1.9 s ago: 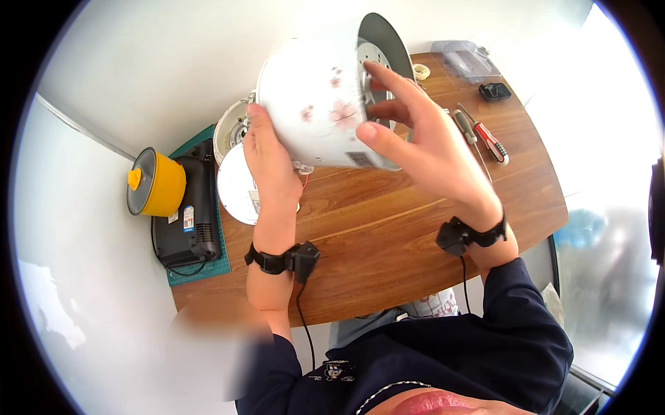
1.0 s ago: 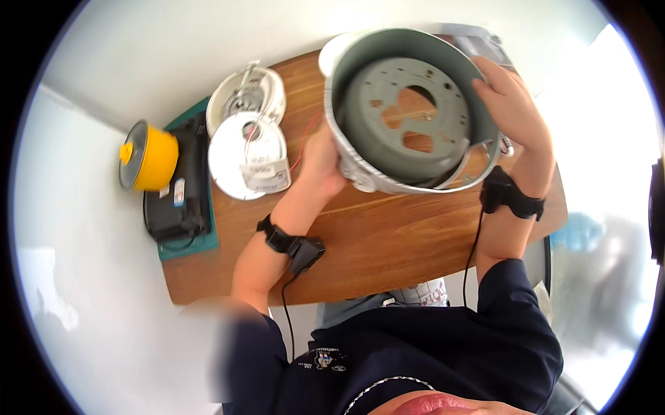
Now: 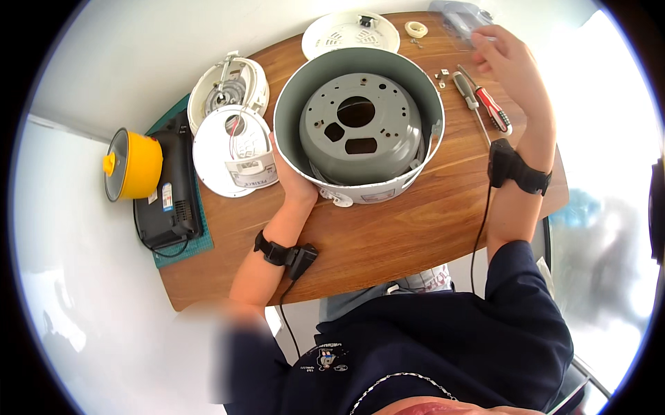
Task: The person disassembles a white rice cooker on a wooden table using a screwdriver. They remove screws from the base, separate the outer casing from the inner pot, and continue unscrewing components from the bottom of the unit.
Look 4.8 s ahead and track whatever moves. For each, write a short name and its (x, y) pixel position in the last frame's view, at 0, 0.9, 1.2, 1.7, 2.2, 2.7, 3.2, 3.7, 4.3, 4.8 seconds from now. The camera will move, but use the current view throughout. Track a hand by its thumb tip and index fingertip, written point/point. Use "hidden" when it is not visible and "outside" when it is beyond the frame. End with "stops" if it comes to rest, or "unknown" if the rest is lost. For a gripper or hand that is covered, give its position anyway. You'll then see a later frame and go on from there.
screwdriver with red stars-and-stripes handle: (489, 105) (511, 93) (540, 57) (412, 63) (439, 56) (415, 66) (411, 70) (413, 74) (410, 78) (406, 72)
left hand: (276, 135)/(293, 116) (278, 131)/(301, 115) (279, 128)/(295, 114) (277, 134)/(274, 109) (313, 209)/(284, 131) (328, 198)/(315, 150) (332, 195)/(318, 151) (337, 197)/(322, 151) unknown
right hand: (472, 44)/(471, 40) (512, 98)/(517, 92) (588, 56)/(573, 30) (492, 1)/outside outside outside (444, 9)/outside (420, 37)/outside (396, 31)/outside (385, 22)/outside

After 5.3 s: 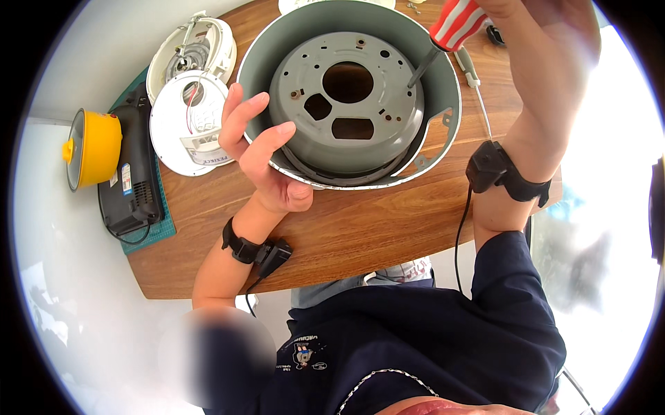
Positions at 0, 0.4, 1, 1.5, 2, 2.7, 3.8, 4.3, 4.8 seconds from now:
screwdriver with red stars-and-stripes handle: (453, 27) (451, 24) (446, 28) (514, 1) (434, 13) (409, 1) (409, 10) (418, 6) (500, 1)

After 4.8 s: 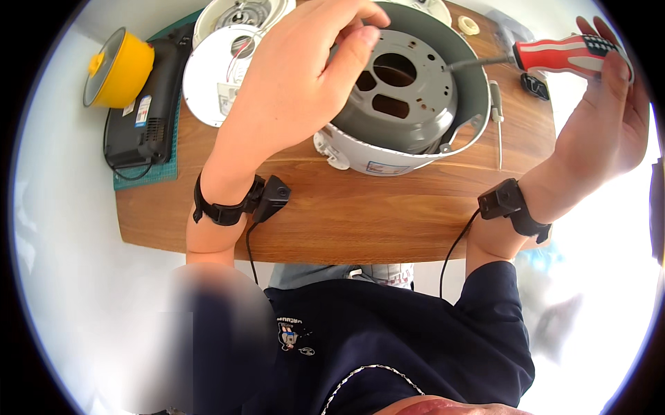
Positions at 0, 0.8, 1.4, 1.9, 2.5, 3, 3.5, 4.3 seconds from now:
screwdriver with red stars-and-stripes handle: (544, 55) (520, 66) (523, 79) (496, 77) (491, 78) (494, 80) (497, 78) (496, 39)
left hand: (384, 35)/(387, 25) (349, 66)/(387, 69) (354, 75)/(388, 82) (354, 81)/(384, 88) (355, 79)/(384, 89) (354, 80)/(386, 89) (354, 79)/(385, 91) (347, 81)/(382, 90)

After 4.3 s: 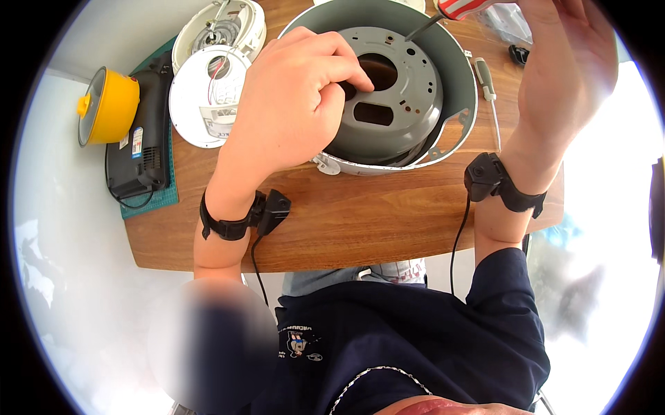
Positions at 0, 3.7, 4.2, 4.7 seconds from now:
white rice cooker body with grey metal interior: (378, 85) (326, 55) stops
left hand: (316, 84)/(354, 87) (283, 38)/(289, 43) (291, 28)/(292, 26) (346, 108)/(330, 40)

